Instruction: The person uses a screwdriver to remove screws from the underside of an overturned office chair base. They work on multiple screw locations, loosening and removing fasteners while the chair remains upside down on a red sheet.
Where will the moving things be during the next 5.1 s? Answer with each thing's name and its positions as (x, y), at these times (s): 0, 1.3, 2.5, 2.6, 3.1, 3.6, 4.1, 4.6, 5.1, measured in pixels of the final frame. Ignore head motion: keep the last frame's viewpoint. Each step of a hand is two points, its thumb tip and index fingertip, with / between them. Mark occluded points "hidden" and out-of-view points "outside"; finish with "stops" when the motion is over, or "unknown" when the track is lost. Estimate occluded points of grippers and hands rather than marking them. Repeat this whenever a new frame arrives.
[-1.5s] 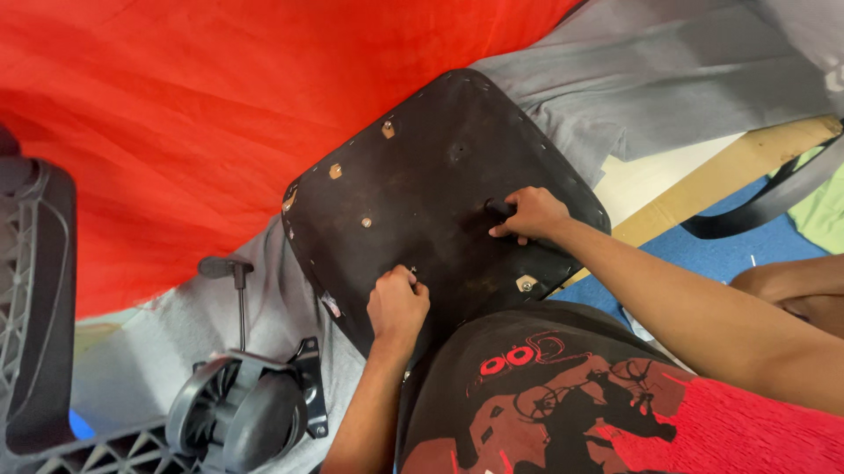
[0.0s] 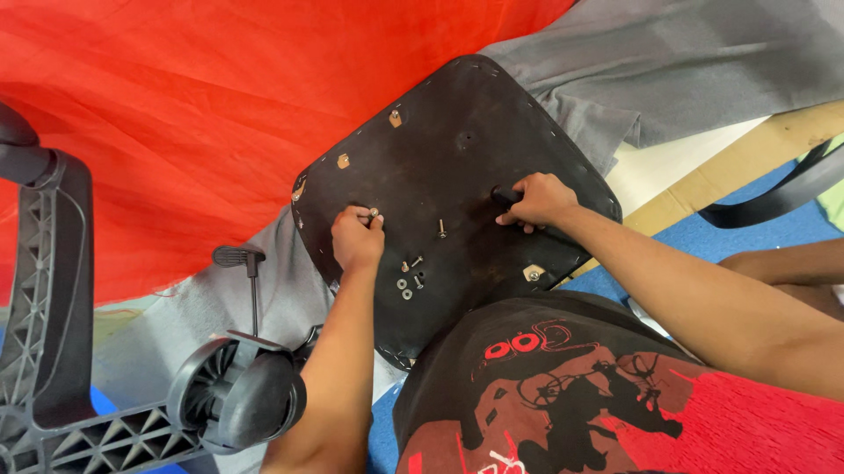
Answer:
right hand: (501, 222)/(513, 214) (504, 225)/(519, 196) (503, 227)/(514, 219) (503, 226)/(514, 219) (504, 225)/(514, 216) (504, 222)/(515, 202) (500, 224)/(507, 217) stops

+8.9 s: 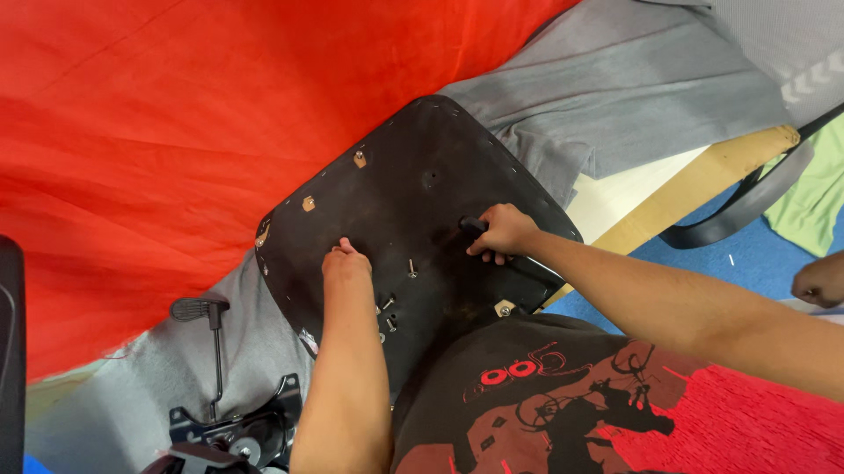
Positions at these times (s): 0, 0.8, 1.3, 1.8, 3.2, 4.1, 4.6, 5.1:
black-handled screwdriver: (500, 242) (498, 242) (500, 237) (512, 233) (515, 229) (518, 222) stops
left hand: (337, 249)/(342, 252) (320, 253)/(330, 247) (332, 241)/(335, 248) (348, 239)/(333, 252) (340, 243)/(335, 248) (333, 240)/(336, 244) (330, 250)/(337, 251) (333, 239)/(334, 241)
right hand: (472, 252)/(482, 248) (470, 251)/(478, 245) (469, 245)/(477, 240) (471, 234)/(481, 235) (476, 229)/(494, 233) (478, 222)/(491, 225) (475, 221)/(487, 223) (474, 215)/(487, 215)

